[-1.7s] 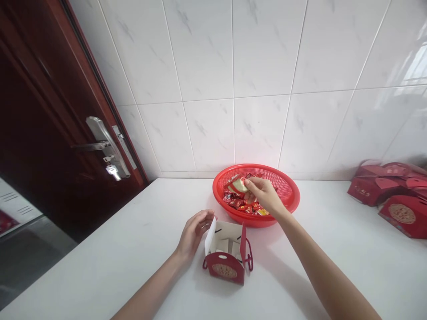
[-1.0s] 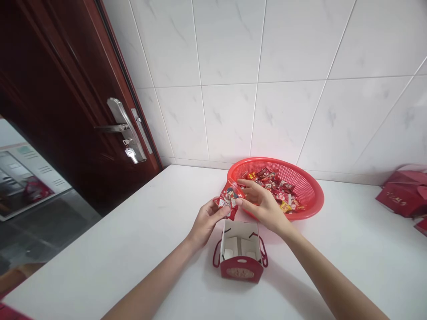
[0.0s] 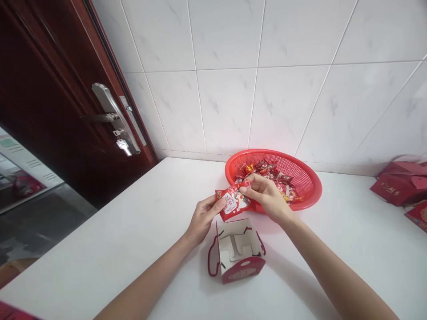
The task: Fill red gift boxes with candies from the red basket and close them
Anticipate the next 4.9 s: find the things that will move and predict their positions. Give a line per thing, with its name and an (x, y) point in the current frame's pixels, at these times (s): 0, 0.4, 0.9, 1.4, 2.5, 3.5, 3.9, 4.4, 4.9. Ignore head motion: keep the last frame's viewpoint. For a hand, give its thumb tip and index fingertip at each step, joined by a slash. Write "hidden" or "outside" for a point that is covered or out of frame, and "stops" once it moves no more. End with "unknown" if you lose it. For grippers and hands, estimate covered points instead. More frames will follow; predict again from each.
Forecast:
red cartoon candy packet: (234, 201) (232, 198) (236, 205) (238, 206) (241, 207) stops
left hand: (227, 198)/(233, 196) (230, 202)/(231, 200) (234, 207)/(236, 205) (234, 206)/(237, 205) (234, 202)/(239, 202) (236, 204)/(242, 203) stops
right hand: (239, 187)/(247, 190) (241, 183)/(246, 187) (266, 177)/(267, 175) (268, 186)/(267, 181) (260, 178)/(260, 179) (248, 180)/(249, 173) (248, 181)/(254, 180) (251, 168)/(265, 176) (250, 172)/(260, 186)

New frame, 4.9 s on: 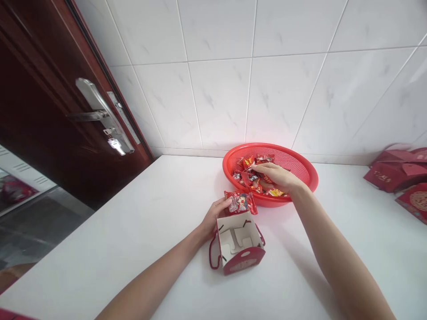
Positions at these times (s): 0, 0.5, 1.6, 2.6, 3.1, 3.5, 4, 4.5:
red gift box with cord handles: (240, 244) (240, 244) (240, 244) (240, 244) (240, 244) (242, 251) (238, 253) (246, 247)
red cartoon candy packet: (240, 204) (242, 202) (239, 202) (224, 190) (238, 220) (233, 235) (238, 258) (246, 246)
handful of small wrapped candies: hidden hidden (259, 174) (245, 186) (247, 219) (243, 234) (244, 255) (249, 238)
left hand: (236, 198)/(241, 200) (235, 198)/(240, 199) (234, 198)/(238, 205) (217, 195)/(225, 189) (223, 231)/(227, 239) (214, 245)/(237, 218) (215, 247)/(238, 218) (220, 246)/(241, 215)
right hand: (247, 166)/(258, 179) (254, 167)/(260, 173) (255, 173)/(267, 176) (243, 187)/(254, 198) (252, 220)/(250, 228) (252, 233)/(252, 244) (250, 254)/(260, 265) (257, 224)/(259, 239)

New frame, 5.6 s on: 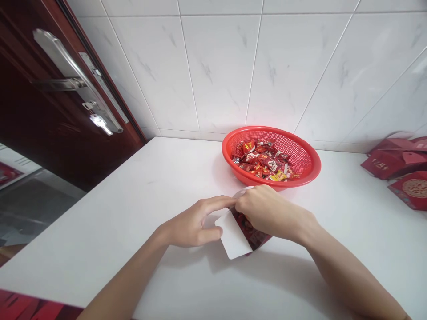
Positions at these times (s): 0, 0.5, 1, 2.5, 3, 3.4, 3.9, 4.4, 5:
red gift box with cord handles: (247, 233) (251, 229) (251, 229) (252, 230) (254, 226) (257, 225) (257, 225) (245, 216) (241, 212)
handful of small wrapped candies: (252, 228) (258, 218) (257, 218) (256, 223) stops
left hand: (218, 230)/(245, 205) (223, 231)/(247, 202) (221, 232)/(244, 204) (221, 231)/(241, 203) (226, 233)/(244, 206) (219, 216)/(229, 206) (237, 230)/(235, 231) (219, 199)/(220, 205) (227, 200)/(226, 195)
right hand: (260, 208)/(255, 221) (268, 199)/(265, 211) (253, 205)/(253, 213) (255, 205)/(239, 213) (266, 192)/(265, 197) (273, 194)/(278, 207) (282, 201)/(280, 209) (263, 198)/(276, 206) (250, 219)/(243, 196)

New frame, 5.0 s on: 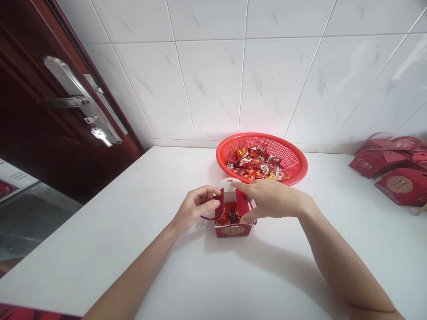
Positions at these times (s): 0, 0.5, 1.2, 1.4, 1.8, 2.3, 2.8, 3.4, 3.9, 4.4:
red gift box with cord handles: (233, 213) (233, 216) (232, 215) (232, 213) (231, 212) (223, 208) (215, 204) (220, 206) stops
left hand: (220, 203)/(219, 198) (226, 207)/(227, 203) (227, 215)/(225, 196) (228, 211)/(225, 193) (226, 207)/(225, 198) (218, 202)/(217, 194) (210, 197)/(210, 191) (214, 198)/(213, 195) (195, 179)/(194, 177) (189, 186)/(194, 171)
right hand: (242, 220)/(236, 199) (248, 209)/(228, 201) (247, 212)/(245, 202) (248, 214)/(251, 209) (256, 205)/(260, 210) (246, 202)/(244, 206) (235, 211)/(235, 213) (236, 188)/(237, 189) (231, 208)/(229, 207) (228, 208)/(225, 198)

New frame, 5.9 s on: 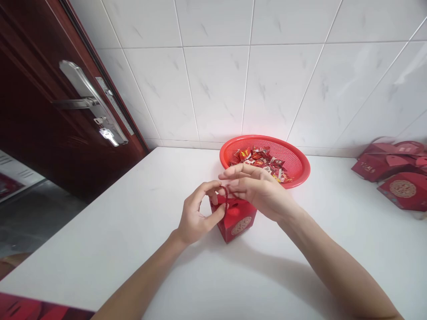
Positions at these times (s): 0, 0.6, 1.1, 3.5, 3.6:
red gift box with cord handles: (234, 218) (249, 204) (234, 233) (374, 190) (374, 190)
left hand: (222, 203)/(222, 187) (220, 190)/(227, 186) (235, 211)/(236, 190) (237, 212)/(234, 212) (237, 212)/(234, 212)
right hand: (231, 185)/(229, 176) (244, 188)/(222, 172) (243, 199)/(226, 198) (334, 152)/(326, 148) (326, 157)/(319, 153)

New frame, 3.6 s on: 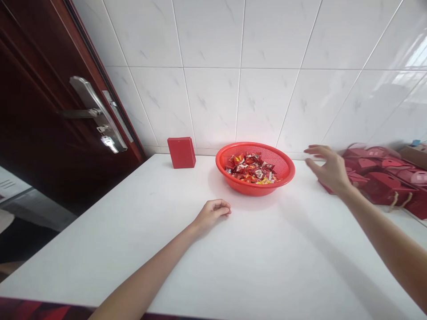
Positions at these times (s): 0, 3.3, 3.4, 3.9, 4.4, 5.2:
red gift box with cord handles: hidden (235, 260) (247, 249) (256, 215) (247, 209) (243, 208)
left hand: (232, 210)/(229, 211) (222, 247)/(234, 233) (240, 224)/(251, 210) (253, 218)/(263, 232) (239, 202)/(241, 206) (226, 203)/(233, 199)
right hand: (306, 160)/(300, 157) (241, 219)/(234, 219) (248, 206)/(239, 207) (256, 199)/(253, 184) (261, 195)/(248, 195) unknown

